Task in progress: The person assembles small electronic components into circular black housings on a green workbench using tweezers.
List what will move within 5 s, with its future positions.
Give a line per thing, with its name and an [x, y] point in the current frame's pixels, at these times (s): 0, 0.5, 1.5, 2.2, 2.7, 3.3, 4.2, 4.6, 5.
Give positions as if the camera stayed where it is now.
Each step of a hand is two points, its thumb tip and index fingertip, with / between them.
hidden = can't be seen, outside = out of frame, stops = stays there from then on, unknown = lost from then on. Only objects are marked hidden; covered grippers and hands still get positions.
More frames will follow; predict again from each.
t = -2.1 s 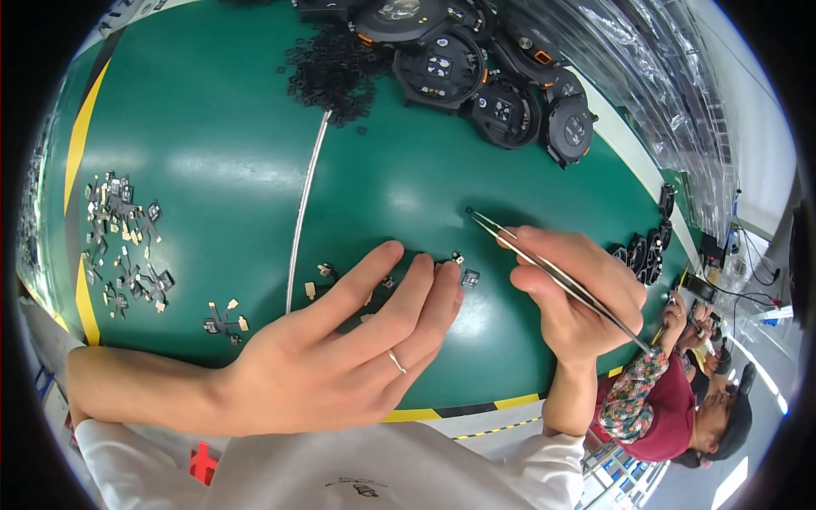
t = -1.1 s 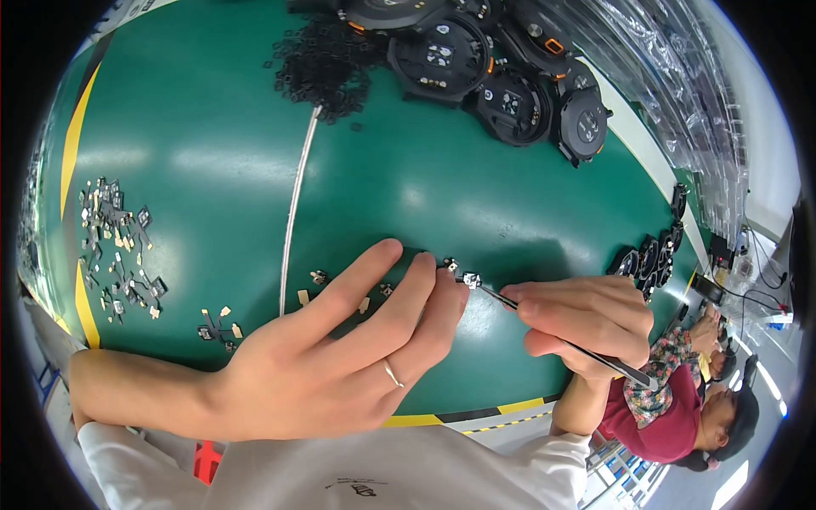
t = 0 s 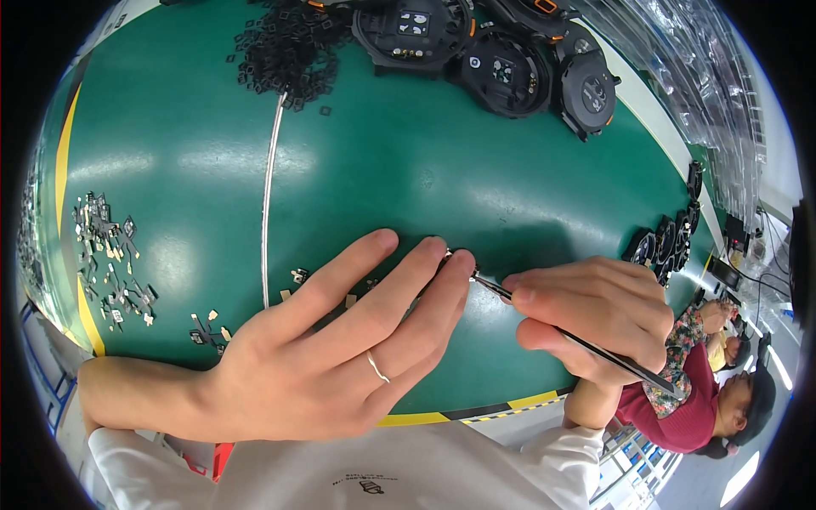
metal tweezers: [574, 334] [579, 330] hidden [654, 313] [548, 265] [550, 264] [552, 263] [550, 264] [626, 256]
left hand: [402, 334]/[437, 290] [400, 338]/[443, 284] [417, 344]/[440, 287] [383, 347]/[447, 282] [430, 376]/[435, 287] [406, 368]/[437, 291] [392, 362]/[442, 289] stops

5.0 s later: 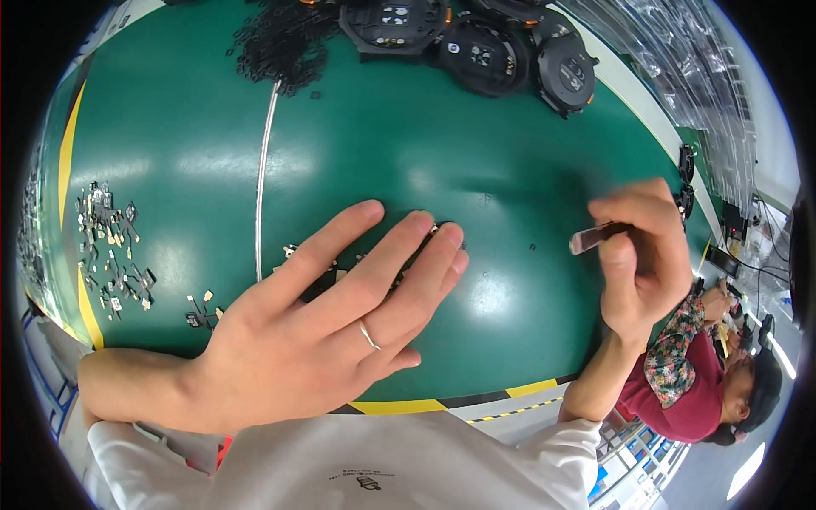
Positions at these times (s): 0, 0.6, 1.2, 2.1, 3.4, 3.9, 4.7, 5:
metal tweezers: [615, 229] [611, 229] [627, 235] [628, 255] [557, 351] [552, 350] [539, 365] [552, 368]
black flex cable with gold tabs: hidden hidden [396, 228] [396, 228] [420, 215] [416, 220] [417, 213] [418, 212]
black flex cable with gold tabs: hidden hidden [368, 298] hidden hidden hidden [445, 305] [447, 299]
left hand: [383, 346]/[431, 260] [387, 260]/[412, 241] [314, 267]/[327, 255] [343, 346]/[371, 300] [374, 356]/[426, 303] [376, 361]/[427, 301] [379, 308]/[417, 288] [390, 294]/[412, 285]
right hand: [579, 240]/[599, 202] [612, 217]/[580, 213] [612, 221]/[598, 220] [597, 242]/[603, 232] [513, 361]/[524, 297] [510, 362]/[518, 297] [474, 379]/[504, 309] [519, 408]/[535, 303]

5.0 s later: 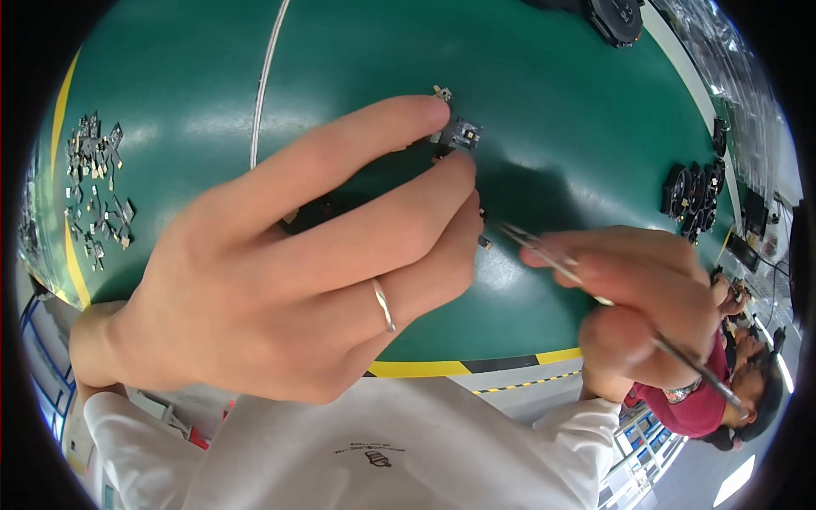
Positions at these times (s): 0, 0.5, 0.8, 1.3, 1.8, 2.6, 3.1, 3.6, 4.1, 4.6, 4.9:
metal tweezers: [625, 316] [653, 294] [630, 287] [619, 302] [651, 280] [551, 210] [635, 184] [691, 163] [645, 184] [611, 174] [609, 174]
black flex cable with gold tabs: [450, 129] [410, 117] stops
black flex cable with gold tabs: [482, 235] [477, 236] [481, 236] [464, 240] [468, 181] stops
black flex cable with gold tabs: [357, 173] [357, 173] [357, 173] [357, 173] hidden hidden hidden hidden hidden [492, 152] [491, 153]
left hand: [411, 229]/[440, 215] [389, 234]/[423, 212] [387, 249]/[426, 215] [388, 257]/[415, 225] [341, 200]/[371, 167] [395, 157]/[416, 114] [425, 134]/[434, 86] [435, 147]/[447, 100] [435, 158]/[450, 120] [436, 152]/[464, 121] [419, 155]/[448, 123]
right hand: [587, 369]/[598, 235] [639, 358]/[611, 242] [593, 283]/[570, 224] [556, 315]/[562, 236] [665, 316]/[610, 232] [537, 187]/[515, 206] [601, 181]/[590, 184] [728, 230]/[669, 102] [703, 202]/[621, 109] [614, 170]/[584, 138] [609, 166]/[578, 142]

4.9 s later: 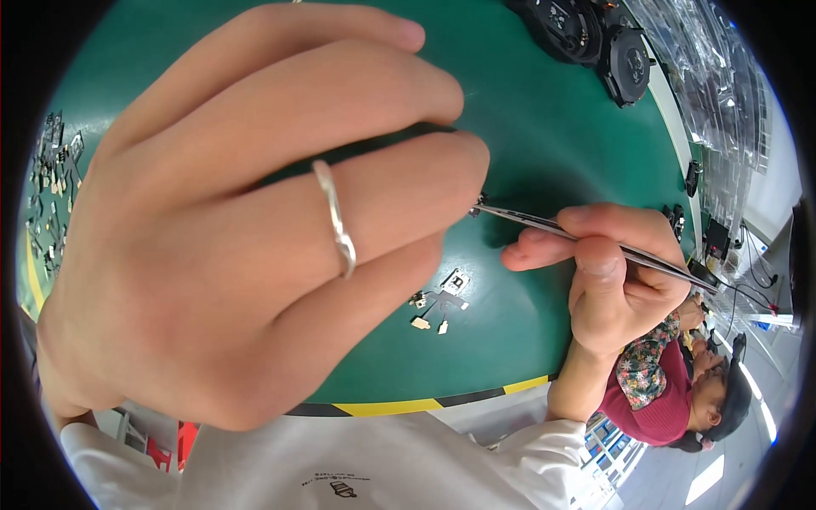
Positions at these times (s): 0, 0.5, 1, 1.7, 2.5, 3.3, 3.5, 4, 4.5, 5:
metal tweezers: [597, 242] [606, 237] [599, 232] [608, 330] [564, 87] [564, 79] [591, 104] [480, 370] [473, 388] [462, 380]
black flex cable with gold tabs: [477, 204] [476, 203] [474, 201] [421, 233] [343, 281] [343, 281] [343, 281] [367, 259] stops
black flex cable with gold tabs: hidden hidden hidden hidden [104, 143] [162, 258] [252, 336] hidden hidden hidden
tiny black square gasket: hidden hidden hidden hidden hidden [384, 12] [401, 19] [392, 263] stops
left hand: [401, 198]/[437, 168] [383, 196]/[429, 163] [361, 193]/[424, 154] [409, 243]/[397, 218] [78, 173]/[73, 152] [123, 274]/[98, 249] [228, 334]/[217, 319] [310, 331]/[342, 288] [314, 338]/[332, 293] [318, 331]/[333, 293]
right hand: [600, 238]/[569, 203] [601, 224]/[570, 201] [607, 210]/[570, 192] [589, 363]/[579, 282] [503, 62]/[476, 23] [502, 52]/[475, 22] [532, 83]/[500, 44] [437, 348]/[461, 325] [425, 363]/[449, 337] [421, 365]/[446, 336]

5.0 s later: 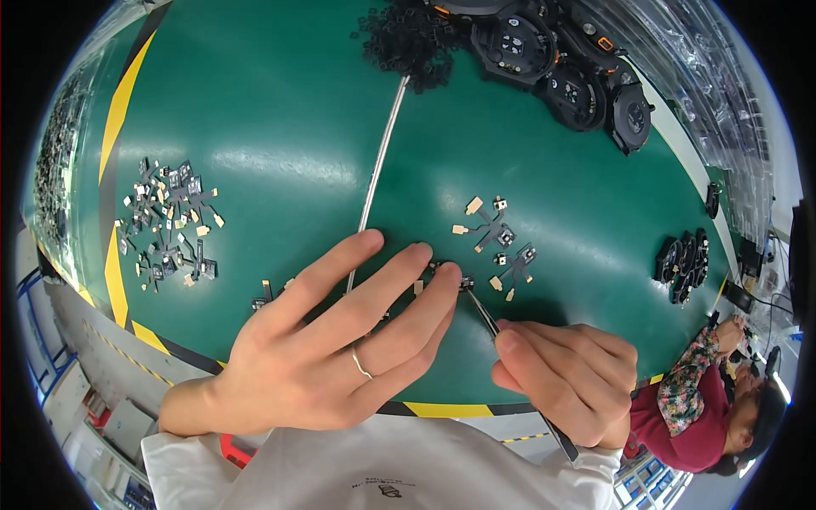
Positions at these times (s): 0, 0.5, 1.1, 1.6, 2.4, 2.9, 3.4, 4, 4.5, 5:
metal tweezers: [520, 372] [532, 376] [578, 360] [575, 347] [573, 349] [607, 350] [572, 356] [621, 347] [550, 359] [646, 325]
black flex cable with gold tabs: [455, 278] [461, 279] [462, 280] [470, 280] hidden hidden hidden hidden hidden [475, 260]
black flex cable with gold tabs: hidden hidden [347, 313] [347, 313] hidden hidden hidden hidden hidden [397, 302]
left hand: [408, 339]/[426, 307] [411, 333]/[440, 303] [401, 342]/[441, 300] [402, 340]/[445, 294] [453, 288]/[447, 279] [454, 283]/[460, 275] [435, 272]/[459, 265] [439, 278]/[466, 260] [442, 274]/[458, 263] [345, 379]/[354, 344]
right hand: [488, 364]/[510, 336] [498, 358]/[516, 331] [539, 365]/[560, 335] [542, 356]/[556, 309] [519, 353]/[538, 313] [550, 376]/[546, 360] [518, 332]/[521, 344] [601, 338]/[579, 317] [512, 331]/[519, 321] [631, 311]/[596, 265]

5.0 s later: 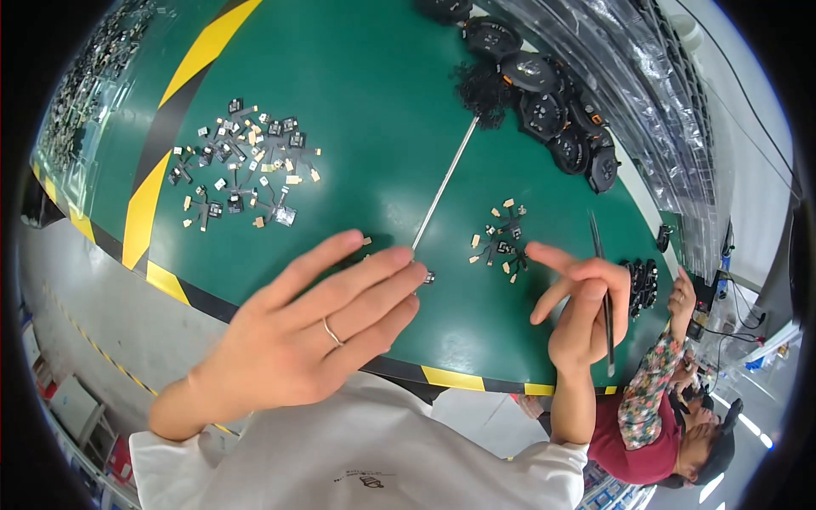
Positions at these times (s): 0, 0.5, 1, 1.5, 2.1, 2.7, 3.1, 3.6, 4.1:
metal tweezers: [606, 293] [563, 187] [559, 200] [557, 196] [575, 193] [572, 201] [530, 321] [490, 347] [490, 347]
tiny black square gasket: hidden hidden hidden [474, 147] [474, 147] [480, 152] [432, 266] [428, 274] [427, 273]
left hand: [377, 335]/[397, 299] [379, 338]/[408, 302] [381, 334]/[408, 300] [382, 333]/[406, 302] [381, 331]/[403, 302] [382, 331]/[406, 302] [382, 330]/[404, 305] [383, 321]/[406, 305] [386, 315]/[405, 307]
right hand: [596, 282]/[571, 256] [540, 172]/[535, 146] [532, 193]/[527, 168] [537, 188]/[527, 162] [569, 185]/[551, 165] [558, 191]/[542, 166] [513, 326]/[511, 289] [462, 358]/[474, 323] [459, 358]/[472, 320]

